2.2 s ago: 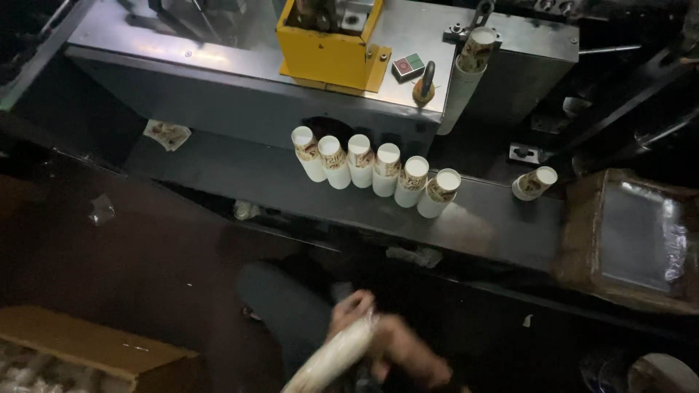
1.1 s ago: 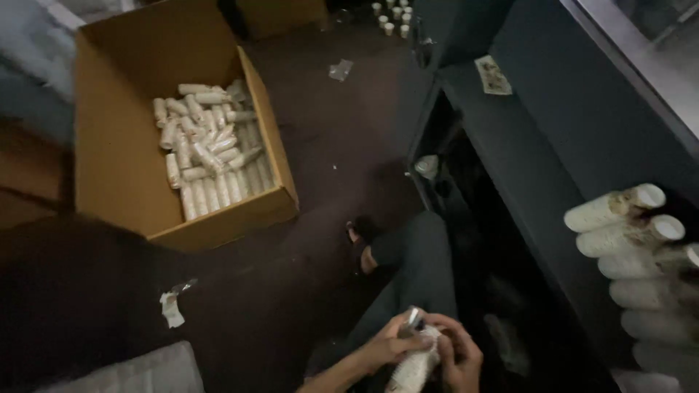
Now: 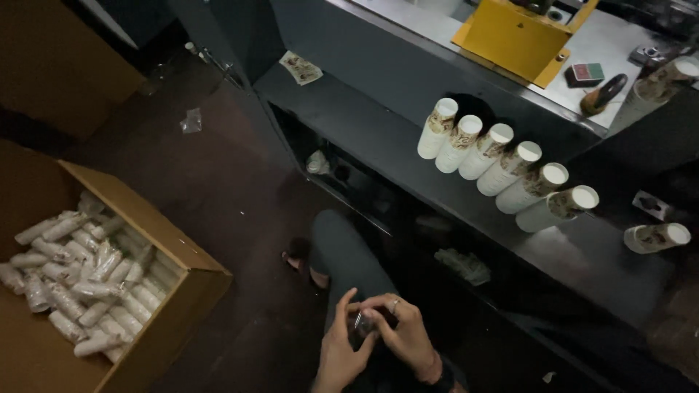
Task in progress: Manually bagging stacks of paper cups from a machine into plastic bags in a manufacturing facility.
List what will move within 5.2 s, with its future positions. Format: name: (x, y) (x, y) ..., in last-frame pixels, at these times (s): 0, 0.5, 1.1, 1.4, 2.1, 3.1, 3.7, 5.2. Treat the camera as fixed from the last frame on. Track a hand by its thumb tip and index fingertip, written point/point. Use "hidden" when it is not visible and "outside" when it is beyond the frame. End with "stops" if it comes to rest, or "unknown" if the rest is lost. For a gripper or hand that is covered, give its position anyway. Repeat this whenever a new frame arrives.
clear plastic bag: (362, 324) (370, 319) (334, 310) (335, 320) (345, 328) (378, 375) (622, 267) (328, 378)
stack of printed paper cups: (555, 209) (555, 209) (555, 209) (555, 209) (555, 209) (555, 209) (555, 209) (362, 365)
left hand: (372, 326)/(350, 288) (354, 348)/(354, 340) (284, 304)/(295, 312) (280, 313)/(287, 318) (348, 311)/(353, 310) (387, 348)/(375, 363) (566, 251)/(574, 255) (339, 346)/(340, 338)
right hand: (364, 310)/(362, 304) (399, 287)/(398, 284) (395, 295)/(393, 292) (405, 306)/(395, 302) (378, 314)/(374, 316) (391, 369)/(390, 370) (620, 222)/(619, 220) (352, 333)/(347, 320)

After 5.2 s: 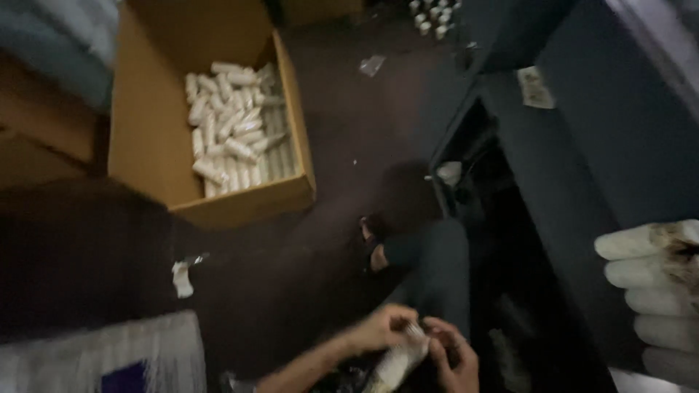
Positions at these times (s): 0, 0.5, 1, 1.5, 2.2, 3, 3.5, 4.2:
clear plastic bag: (402, 355) (236, 155) hidden hidden hidden hidden hidden hidden
stack of printed paper cups: (396, 364) (248, 163) stops
left hand: (419, 339)/(419, 332) (352, 237)/(367, 237) (517, 366)/(526, 379) (521, 358)/(528, 373) (513, 354)/(520, 365) (515, 361)/(521, 374) (521, 384)/(536, 387) outside
right hand: (430, 337)/(427, 323) (459, 333)/(460, 325) outside outside outside outside outside outside

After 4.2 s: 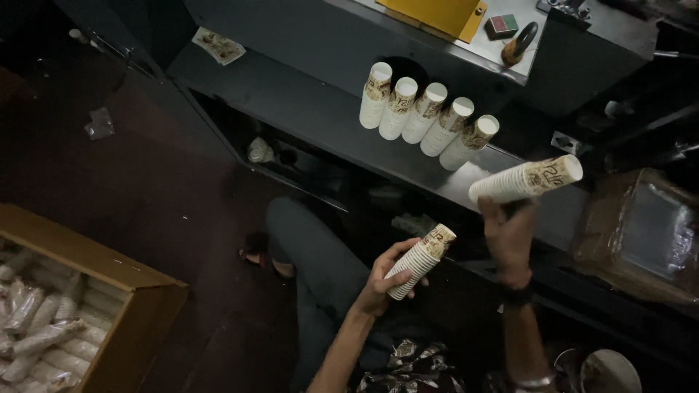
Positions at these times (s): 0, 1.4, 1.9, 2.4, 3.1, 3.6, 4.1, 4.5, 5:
tall stack of paper cups: (526, 180) (498, 154) stops
stack of printed paper cups: (421, 261) (416, 256) (390, 253) (390, 249) (517, 181) (524, 175) (524, 168) stops
left hand: (411, 274)/(421, 240) (404, 262)/(417, 235) (365, 238)/(391, 233) (345, 240)/(375, 219) (362, 237)/(388, 220) (375, 238)/(397, 226) (385, 232)/(399, 230) (378, 227)/(394, 224) (368, 222)/(389, 218)
right hand: (482, 197)/(505, 180) (471, 177)/(520, 154) (386, 259)/(402, 225) (382, 273)/(391, 240) (502, 190)/(530, 168) (505, 195)/(531, 172) outside outside outside

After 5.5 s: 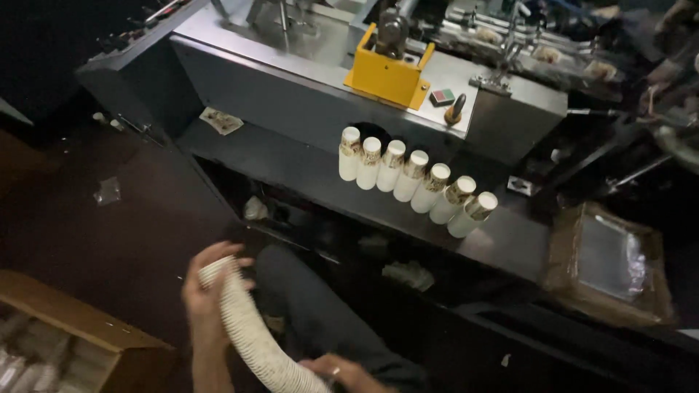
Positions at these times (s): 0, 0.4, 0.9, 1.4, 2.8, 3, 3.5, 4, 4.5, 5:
tall stack of paper cups: (452, 200) (452, 200) (452, 200) (452, 200) (452, 200) (451, 206) (381, 198) (368, 180) (346, 172) (346, 172)
stack of printed paper cups: (472, 215) (472, 215) (472, 215) (472, 215) (476, 228) (478, 225) (409, 209) (388, 195) (370, 179) (368, 178)
long bendy stack of paper cups: (251, 338) (407, 322) (375, 336) (391, 340) (357, 347) (357, 346) (360, 344) (364, 343) (362, 344) (392, 341)
left hand: (226, 267)/(222, 243) outside/(345, 365) (391, 318)/(367, 272) (403, 322)/(395, 271) (353, 299)/(352, 266) (351, 298)/(350, 266) (349, 299)/(350, 266) (350, 297)/(350, 262) (349, 298)/(349, 263) (396, 351)/(371, 307)
right hand: (326, 382)/(315, 360) (441, 252)/(451, 221) (395, 253)/(392, 235) (438, 238)/(437, 219) (461, 232)/(494, 203) (457, 229)/(487, 199) (381, 216)/(407, 196) (369, 210)/(390, 190) (370, 203)/(379, 193) (385, 269)/(379, 255)

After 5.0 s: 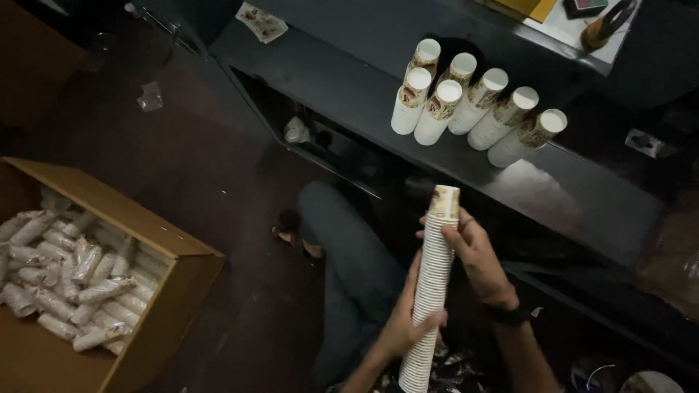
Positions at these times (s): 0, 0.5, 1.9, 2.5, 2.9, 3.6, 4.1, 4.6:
long bendy stack of paper cups: (429, 289) (429, 288) (430, 323) (459, 218) (416, 242) (414, 243) (411, 247) (408, 252)
stack of printed paper cups: hidden hidden hidden hidden (494, 148) (483, 139) stops
left hand: (439, 312)/(415, 259) (434, 322)/(412, 268) (431, 372)/(410, 317) (432, 264)/(429, 230) (413, 249)/(420, 220) (410, 249)/(419, 223) (402, 245)/(416, 222) (380, 240)/(404, 239)
right hand: (441, 227)/(433, 206) (440, 257)/(431, 236) (447, 268)/(448, 246) (455, 227)/(467, 197) (466, 166)/(487, 156) (492, 129)/(518, 105) (450, 208)/(456, 184) (417, 250)/(434, 221)

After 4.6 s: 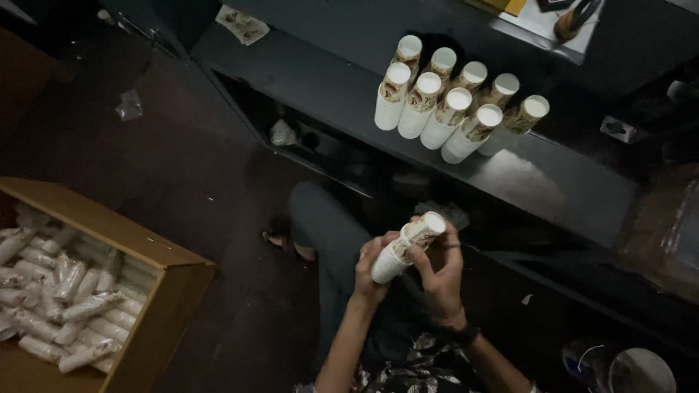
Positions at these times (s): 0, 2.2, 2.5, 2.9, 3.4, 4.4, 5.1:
long bendy stack of paper cups: (402, 251) (487, 157) (487, 157) (487, 157) (487, 157) (501, 152) (503, 151)
short stack of paper cups: hidden hidden (491, 189) (412, 245) (407, 246) (404, 244) (463, 228)
left hand: (372, 241)/(397, 239) (377, 228)/(395, 222) (375, 236)/(385, 209) (405, 251)/(409, 237) (401, 248)/(409, 234) (395, 242)/(405, 229) (382, 228)/(407, 216)
right hand: (410, 249)/(425, 219) outside (462, 248)/(476, 216) (415, 252)/(430, 225) (496, 194)/(525, 174) (480, 177)/(520, 151) (443, 239)/(449, 217)

